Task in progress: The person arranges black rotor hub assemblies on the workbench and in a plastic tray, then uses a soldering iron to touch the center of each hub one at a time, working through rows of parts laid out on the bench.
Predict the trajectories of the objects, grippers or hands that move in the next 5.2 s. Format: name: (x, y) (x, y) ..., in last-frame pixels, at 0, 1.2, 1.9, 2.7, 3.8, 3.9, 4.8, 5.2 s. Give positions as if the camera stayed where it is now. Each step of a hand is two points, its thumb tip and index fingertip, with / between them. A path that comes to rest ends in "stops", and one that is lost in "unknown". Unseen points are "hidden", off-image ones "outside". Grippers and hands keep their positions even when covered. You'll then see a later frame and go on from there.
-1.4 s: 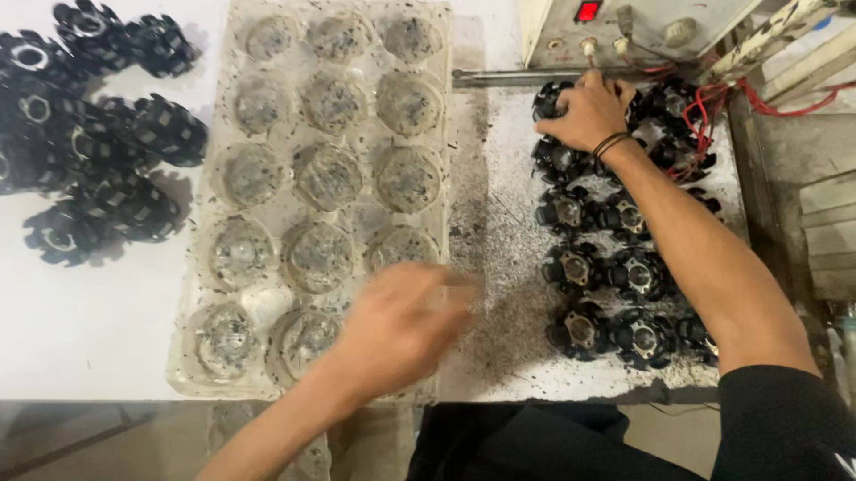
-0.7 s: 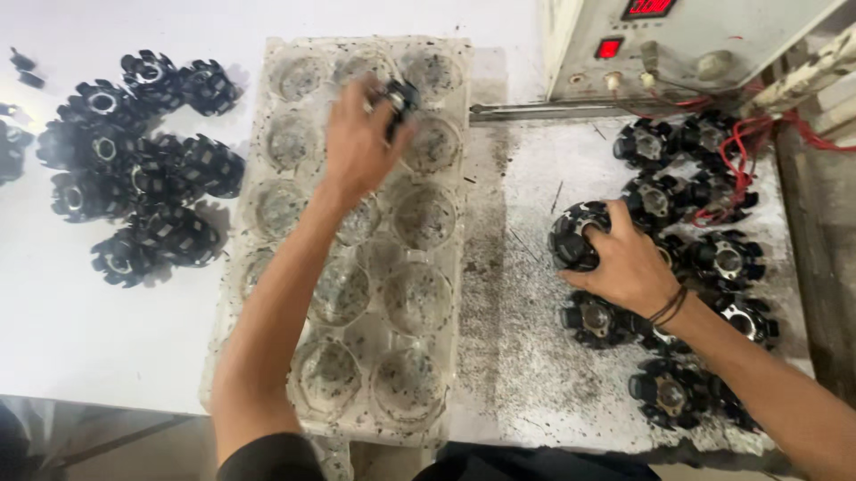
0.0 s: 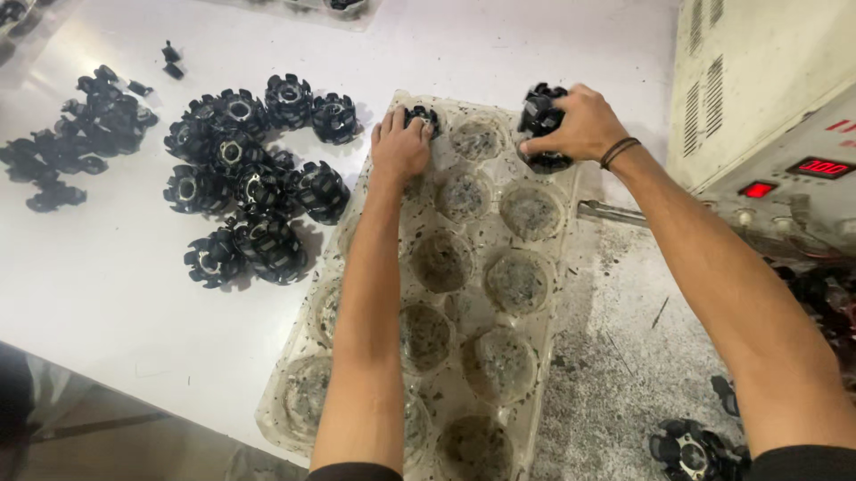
black rotor hub: (420, 120) (420, 146) stops
black rotor hub: (543, 114) (492, 157) stops
black rotor hub: (546, 144) (562, 167) stops
black rotor hub: (543, 102) (478, 217) stops
black rotor hub: hidden (788, 305) (788, 351) (643, 267) (404, 199) stops
black rotor hub: (789, 358) (789, 358) (777, 364) (627, 277) (552, 231) stops
black rotor hub: hidden (824, 435) (824, 435) (824, 435) (386, 264) (387, 267) (385, 276) (385, 276)
black rotor hub: (847, 299) (847, 299) (847, 299) outside (541, 286) (525, 292) (457, 290) (457, 290)
black rotor hub: (850, 365) (850, 365) (850, 365) outside (538, 305) stops
black rotor hub: (776, 421) (776, 421) (776, 421) (776, 421) (776, 421) (776, 421) (776, 421) outside
black rotor hub: (698, 466) (698, 466) (698, 466) (698, 466) hidden hidden (736, 477) outside
left hand: (437, 120)/(428, 114) (718, 318)/(773, 300) (748, 378)/(768, 350) (653, 314)/(624, 270) (415, 281)/(379, 272) (421, 286)/(389, 267) outside outside
right hand: (510, 154)/(535, 122) outside outside (833, 391)/outside (533, 354)/(546, 293) (513, 352)/(533, 300) outside outside

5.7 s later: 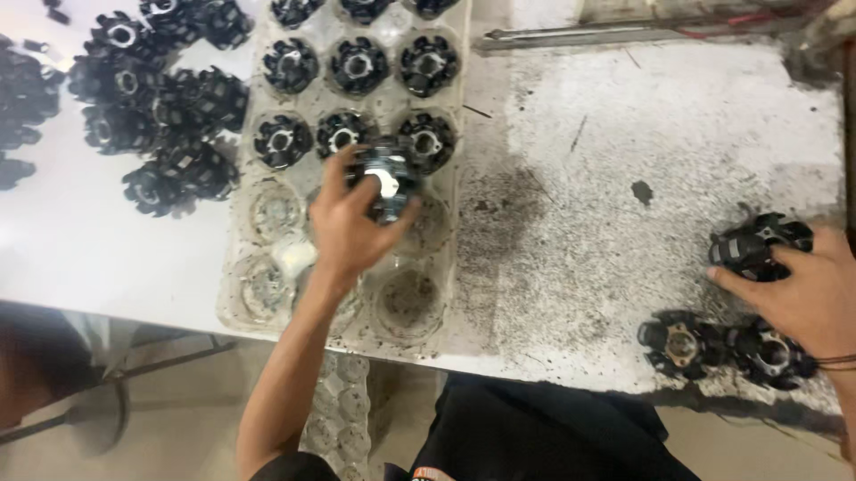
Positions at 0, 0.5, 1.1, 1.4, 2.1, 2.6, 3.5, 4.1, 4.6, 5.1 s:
clear plastic tray: (348, 140) (348, 140) (348, 140) (348, 140) (336, 144) outside outside stops
black rotor hub: (384, 191) outside stops
black rotor hub: (749, 247) (410, 216) outside stops
black rotor hub: (773, 247) (420, 220) outside stops
black rotor hub: (381, 180) (255, 267) outside stops
black rotor hub: (678, 345) (671, 346) (663, 348) (655, 329) outside stops
black rotor hub: (772, 353) (774, 350) (777, 348) (737, 308) outside stops
black rotor hub: hidden hidden hidden hidden hidden (215, 92) (407, 124) (503, 120) stops
black rotor hub: hidden hidden hidden hidden hidden (138, 184) (138, 184) (138, 184) (156, 154) (325, 209)
left hand: (409, 203)/(380, 189) (286, 272)/(245, 272) (625, 387)/(633, 336) (653, 375)/(637, 334) (325, 325)/(308, 310) (373, 127)/(336, 160) (145, 48)/(98, 38) (216, 93)/(188, 71) (184, 156)/(144, 132) (167, 60)/(147, 54)
right hand: (723, 280)/(783, 286) (378, 267)/(390, 224) (750, 390)/(755, 313) (716, 341)/(722, 274) (431, 232)/(435, 183) (468, 95)/(482, 66) (390, 156)/(379, 108) (416, 203)/(409, 171) (382, 202)/(374, 144) (338, 311)/(315, 275)

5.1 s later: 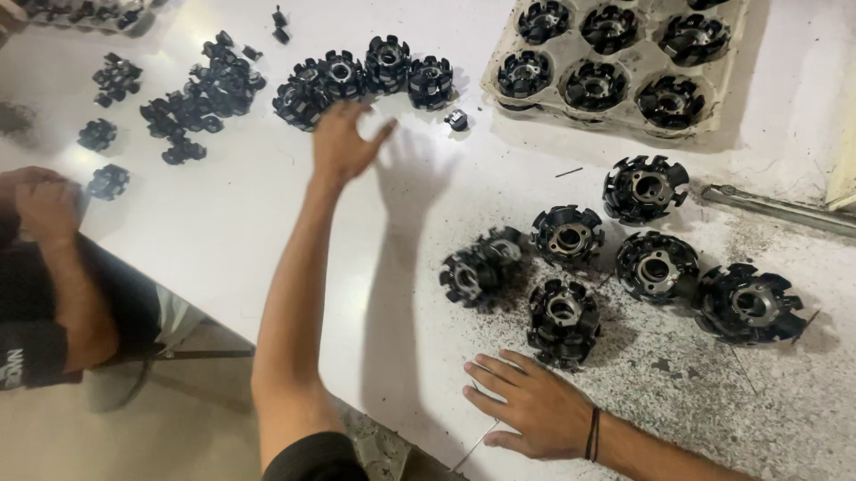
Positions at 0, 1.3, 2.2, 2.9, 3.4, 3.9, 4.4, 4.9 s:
black rotor hub: (749, 305) (749, 305) (746, 313) outside outside outside outside outside
black rotor hub: hidden hidden hidden (741, 321) (741, 321) (741, 321) outside outside
black rotor hub: (387, 61) (383, 57) (446, 196) stops
black rotor hub: (429, 80) (426, 81) (490, 227) stops
left hand: (397, 126)/(372, 110) (440, 82)/(417, 53) (480, 208)/(466, 183) outside outside outside outside outside
right hand: (489, 445)/(472, 389) (481, 426)/(461, 386) (702, 332)/(742, 274) outside outside outside outside outside

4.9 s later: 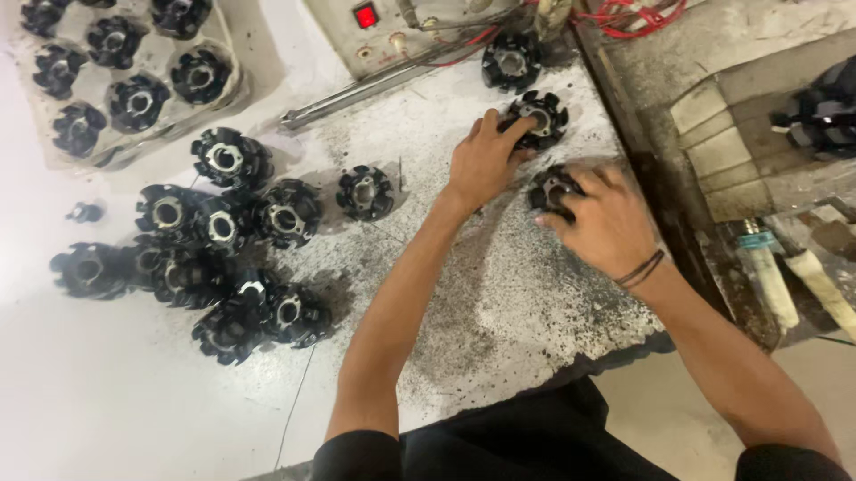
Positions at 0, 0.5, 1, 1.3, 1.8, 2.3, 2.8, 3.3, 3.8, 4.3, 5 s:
black rotor hub: (558, 194) (546, 180) (569, 177) stops
black rotor hub: (364, 192) (504, 252) (584, 244) (588, 244) (589, 239) stops
black rotor hub: (286, 214) (286, 214) (286, 214) (286, 214) (290, 210) (577, 334) (619, 305) (597, 311) stops
black rotor hub: (294, 314) (294, 314) (294, 314) (294, 314) (294, 314) (294, 314) (294, 314) (296, 298) (448, 242) (436, 164) (445, 88)
black rotor hub: hidden hidden hidden hidden hidden hidden hidden hidden (310, 311) (479, 213) (464, 154)
left hand: (531, 154)/(533, 119) (504, 287)/(501, 260) (551, 193)/(551, 157) (531, 159)/(544, 123) (334, 228)/(281, 212) (540, 346)/(565, 331) (538, 279)/(540, 239) (323, 311)/(296, 307) (342, 322)/(310, 315) (433, 211)/(423, 173) (373, 178)/(330, 132)
right hand: (543, 227)/(563, 205) (550, 212)/(560, 188) (567, 276)/(580, 245) (577, 277)/(591, 251) (589, 288)/(610, 250) (597, 287)/(595, 258) (600, 333)/(623, 311) (474, 324)/(474, 285) (448, 278)/(455, 247) (473, 252)/(475, 213) (459, 208)/(470, 160)

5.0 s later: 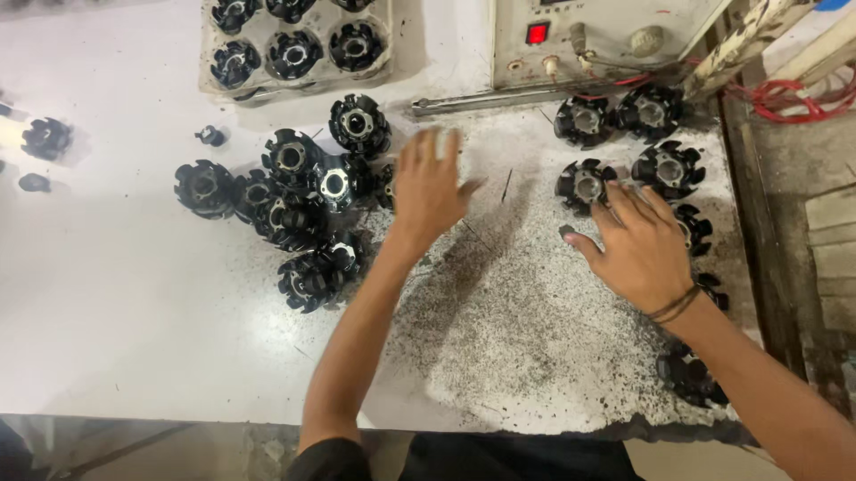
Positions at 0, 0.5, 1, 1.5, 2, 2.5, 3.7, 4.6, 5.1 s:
black rotor hub: (395, 187) (575, 259) (595, 239) stops
black rotor hub: hidden (409, 196) (409, 196) (409, 196) (409, 196) (409, 196) (585, 326) (605, 307) (598, 306)
black rotor hub: (338, 182) (338, 182) (338, 182) (338, 182) (338, 182) (338, 182) (354, 184) (612, 380) (611, 376)
black rotor hub: hidden hidden hidden hidden hidden hidden hidden (417, 228) (435, 218)
left hand: (482, 183)/(461, 130) (589, 276)/(560, 233) (585, 201)/(589, 167) (564, 144)/(577, 112) (564, 145)/(576, 111) (563, 144)/(574, 116) (366, 182)/(336, 153) (590, 347)/(602, 311) (460, 248)/(439, 234)
right hand: (564, 235)/(590, 193) (594, 231)/(589, 195) (610, 270)/(621, 250) (580, 140)/(586, 140) (598, 145)/(595, 133) (590, 213)/(604, 199) (572, 369)/(593, 335) (597, 415)/(619, 377) (581, 340)/(585, 309)

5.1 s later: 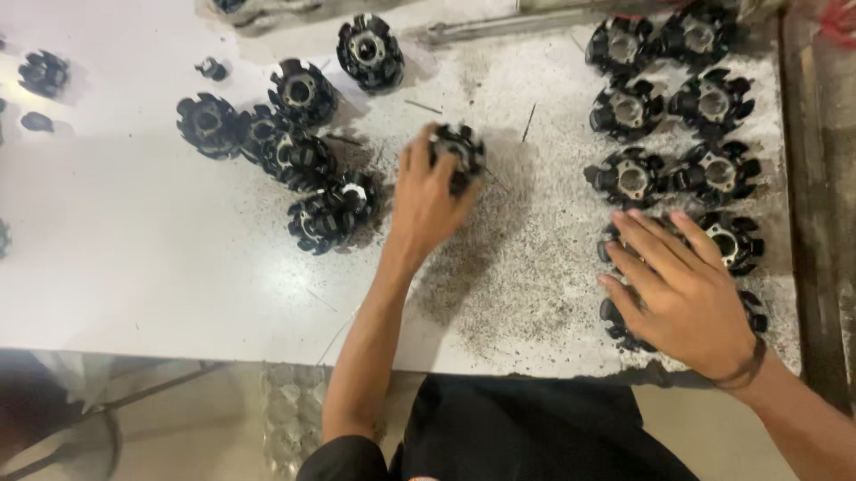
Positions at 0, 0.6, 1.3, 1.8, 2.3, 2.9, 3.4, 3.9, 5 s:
black rotor hub: (455, 154) (528, 124) (551, 51) (551, 54) (551, 54) (550, 53) (549, 60) stops
black rotor hub: hidden (534, 210) (548, 118) (553, 121) stops
black rotor hub: (369, 51) (369, 51) (369, 51) (403, 85) (527, 210) (557, 186) stops
black rotor hub: hidden hidden hidden hidden (417, 110) (417, 110) (417, 110) (428, 115) (556, 259)
left hand: (480, 187)/(458, 172) (520, 241)/(525, 212) (551, 87)/(549, 53) (412, 110)/(403, 57) (501, 235)/(520, 213) (543, 96)/(544, 78) (552, 149)/(555, 121) (454, 146)/(431, 118) (522, 375)/(541, 346)
right hand: (606, 280)/(613, 249) (555, 153)/(543, 130) (540, 168)/(557, 138) (544, 159)/(560, 130) (553, 162)/(563, 133) (538, 225)/(568, 204) (540, 224)/(564, 198) (544, 231)/(563, 199) (567, 306)/(568, 273)

